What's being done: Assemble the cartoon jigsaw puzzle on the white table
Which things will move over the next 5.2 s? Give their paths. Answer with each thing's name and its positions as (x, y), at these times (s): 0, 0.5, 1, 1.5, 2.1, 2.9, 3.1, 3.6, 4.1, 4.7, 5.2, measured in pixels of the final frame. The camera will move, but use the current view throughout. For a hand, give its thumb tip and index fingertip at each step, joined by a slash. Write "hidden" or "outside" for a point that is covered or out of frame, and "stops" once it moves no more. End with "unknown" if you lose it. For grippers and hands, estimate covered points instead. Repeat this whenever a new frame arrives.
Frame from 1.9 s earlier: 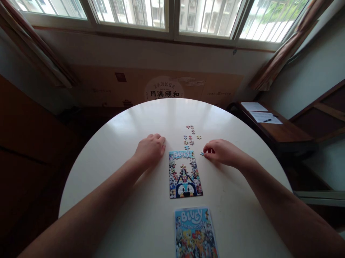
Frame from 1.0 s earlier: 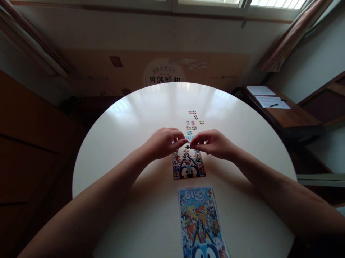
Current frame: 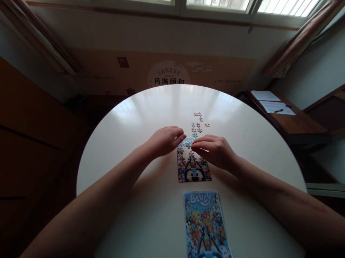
small blue jigsaw piece: (195, 135) (195, 135) (195, 135) (195, 135) (195, 135) (195, 135) (195, 135) (195, 135) (195, 135) (199, 135) (212, 140)
left hand: (185, 138)/(180, 143) (179, 143)/(171, 145) (180, 144)/(173, 145) (183, 144)/(173, 145) (183, 143)/(173, 145) (187, 143)/(173, 145) (186, 141)/(173, 145) (178, 126)/(170, 137) (188, 141)/(180, 124) (188, 144)/(180, 126) (189, 144)/(181, 127)
right hand: (194, 149)/(190, 151) (188, 148)/(186, 150) (187, 149)/(184, 150) (189, 150)/(184, 148) (191, 149)/(187, 149) (205, 142)/(193, 142) (205, 141)/(194, 141) (212, 131)/(203, 127) (200, 137)/(193, 132) (203, 136)/(202, 139) (212, 137)/(208, 137)

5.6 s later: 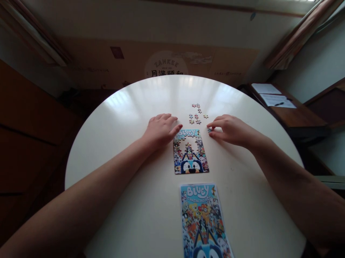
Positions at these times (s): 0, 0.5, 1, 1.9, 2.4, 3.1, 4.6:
small blue jigsaw piece: (210, 130) (210, 134) (210, 136) (185, 138) (184, 139) (183, 140) (187, 139)
left hand: (181, 125)/(178, 120) (174, 131)/(182, 131) (174, 132)/(183, 132) (178, 133)/(184, 133) (177, 134)/(184, 133) (177, 134)/(184, 133) (178, 137)/(187, 143)
right hand: (210, 133)/(205, 130) (211, 135)/(209, 135) (213, 137)/(212, 137) (189, 139)/(185, 138) (188, 142)/(184, 142) (188, 143)/(183, 143) (205, 122)/(197, 121)

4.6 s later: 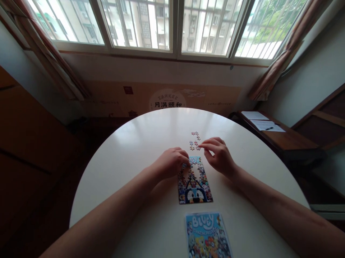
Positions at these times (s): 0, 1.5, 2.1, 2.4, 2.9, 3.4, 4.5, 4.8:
small multicolored jigsaw piece: (191, 143) (189, 137) (201, 160) (204, 157) (199, 161) stops
left hand: (183, 163)/(191, 168) (183, 163)/(192, 168) (184, 162)/(191, 161) (191, 163)/(192, 164) (195, 163)/(195, 161) (195, 163)/(194, 163) (194, 163)/(194, 164) (189, 161)/(193, 162)
right hand: (206, 148)/(198, 147) (189, 140)/(189, 138) (201, 160)/(203, 158) (205, 156)/(205, 154) (200, 160)/(201, 158) (198, 162)/(199, 160) (201, 165)/(198, 166) (202, 164)/(199, 165)

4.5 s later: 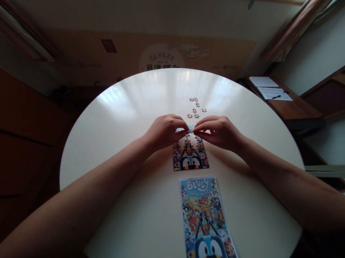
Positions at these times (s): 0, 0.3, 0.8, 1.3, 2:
left hand: (188, 131)/(188, 133) (183, 129)/(187, 131) (180, 131)/(186, 134) stops
right hand: (196, 133)/(193, 135) (197, 133)/(194, 134) (195, 134)/(191, 135) (195, 136)/(191, 137) (206, 131)/(194, 134)

